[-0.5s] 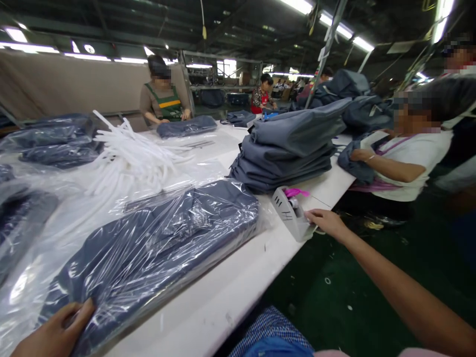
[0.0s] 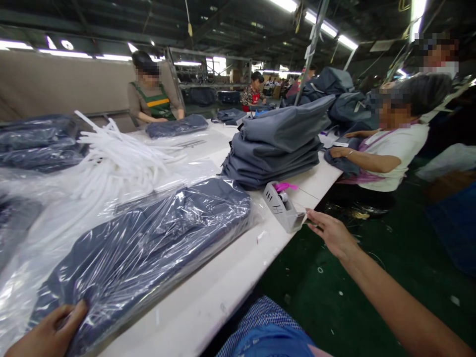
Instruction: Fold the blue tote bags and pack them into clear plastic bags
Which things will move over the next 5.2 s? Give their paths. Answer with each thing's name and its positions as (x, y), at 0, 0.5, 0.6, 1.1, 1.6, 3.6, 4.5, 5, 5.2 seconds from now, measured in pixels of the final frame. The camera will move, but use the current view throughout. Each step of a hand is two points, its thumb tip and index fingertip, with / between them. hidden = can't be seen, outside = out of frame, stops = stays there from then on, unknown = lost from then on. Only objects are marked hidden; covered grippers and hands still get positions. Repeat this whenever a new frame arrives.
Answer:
blue tote bag in clear plastic: hidden (163, 248) (174, 238) (177, 232) (173, 236) (92, 233) (197, 250) (190, 252) (190, 252)
strip of clear tape: (302, 212) (300, 236) (292, 246) (136, 278) (126, 271) hidden hidden hidden hidden
right hand: (311, 213)/(308, 213) (301, 240)/(301, 239) (292, 249)/(291, 246) (139, 285)/(150, 280) (127, 284)/(139, 260) (193, 203)/(184, 202) (169, 210)/(172, 200) outside outside

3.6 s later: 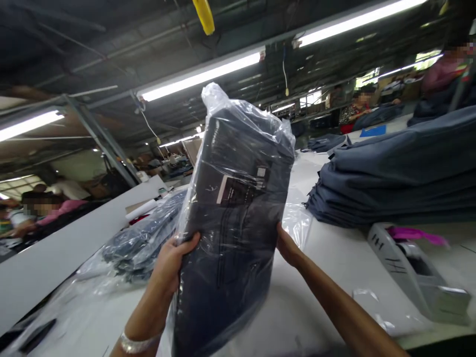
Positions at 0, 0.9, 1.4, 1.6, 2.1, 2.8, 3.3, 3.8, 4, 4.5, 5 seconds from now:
blue tote bag in clear plastic: (232, 223) (278, 266) (271, 261) stops
white barcode label sheet: (167, 300) (167, 300) (167, 300) (154, 350) outside (184, 337) (186, 344) (181, 337) (176, 336) stops
small barcode sticker: hidden hidden hidden hidden hidden hidden (171, 344) (139, 333) (157, 314) (254, 273) (267, 244)
left hand: (201, 237)/(199, 235) (272, 296)/(289, 306) outside outside outside (176, 350)/(168, 328) (174, 347)/(169, 328) (134, 339)/(126, 341) (153, 321)/(140, 315) (250, 288)/(252, 270) (263, 241)/(261, 231)
right hand: (279, 223)/(271, 221) (260, 225)/(262, 218) outside/(202, 351) (185, 353)/(187, 340) (180, 348)/(179, 343) (182, 346)/(181, 335) (184, 345)/(182, 334) (182, 325)/(182, 319) (194, 315)/(196, 300) (253, 272)/(252, 274) (265, 242)/(266, 242)

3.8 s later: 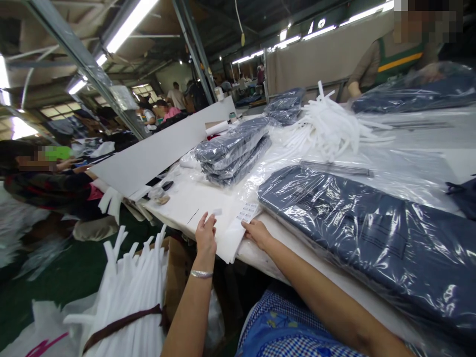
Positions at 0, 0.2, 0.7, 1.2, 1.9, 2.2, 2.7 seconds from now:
small barcode sticker: (216, 212) (231, 209) (340, 228) (367, 207) (347, 202) (345, 203) (344, 205)
left hand: (215, 214)/(209, 212) (230, 212)/(220, 204) (325, 237)/(341, 225) (364, 203)/(361, 189) (342, 198)/(348, 185) (342, 199)/(349, 187) (339, 203)/(349, 190)
right hand: (243, 224)/(243, 220) (257, 224)/(259, 215) (342, 228)/(334, 227) (369, 205)/(362, 204) (355, 203)/(355, 198) (353, 204)/(353, 200) (351, 207)/(352, 203)

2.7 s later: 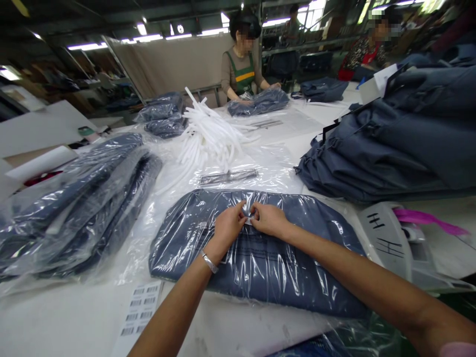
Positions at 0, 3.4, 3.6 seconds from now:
blue tote bag with hang tags: (420, 117) (472, 92) (473, 93)
left hand: (244, 219)/(246, 202) outside outside
right hand: (253, 220)/(253, 214) outside outside

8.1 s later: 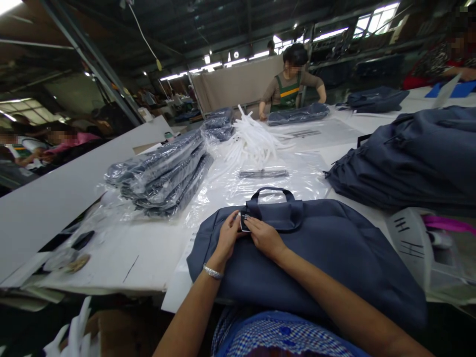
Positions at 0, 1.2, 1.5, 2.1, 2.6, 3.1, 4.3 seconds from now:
blue tote bag with hang tags: (297, 260) (304, 260) (305, 259) (299, 259) (297, 260) (293, 256) (281, 257)
left hand: (241, 216)/(240, 211) (231, 209)/(232, 208) (236, 211)/(237, 210) (234, 216)/(230, 209) (261, 239)/(265, 238) (242, 233)/(246, 235) (277, 265)/(279, 246)
right hand: (253, 231)/(243, 222) (265, 216)/(258, 209) (261, 221)/(258, 214) (264, 227)/(261, 213) (267, 241)/(266, 234) (265, 265)/(260, 250) (308, 292)/(294, 303)

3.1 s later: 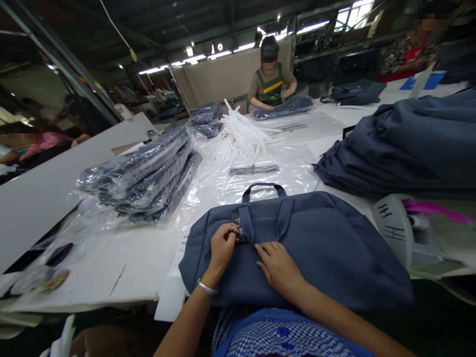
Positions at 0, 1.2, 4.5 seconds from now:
blue tote bag with hang tags: (286, 250) (275, 251) (265, 237)
left hand: (235, 231)/(240, 233) (272, 260)/(272, 241) (178, 238)/(182, 233)
right hand: (260, 261)/(255, 246) (303, 283)/(290, 294) (266, 205)/(263, 191)

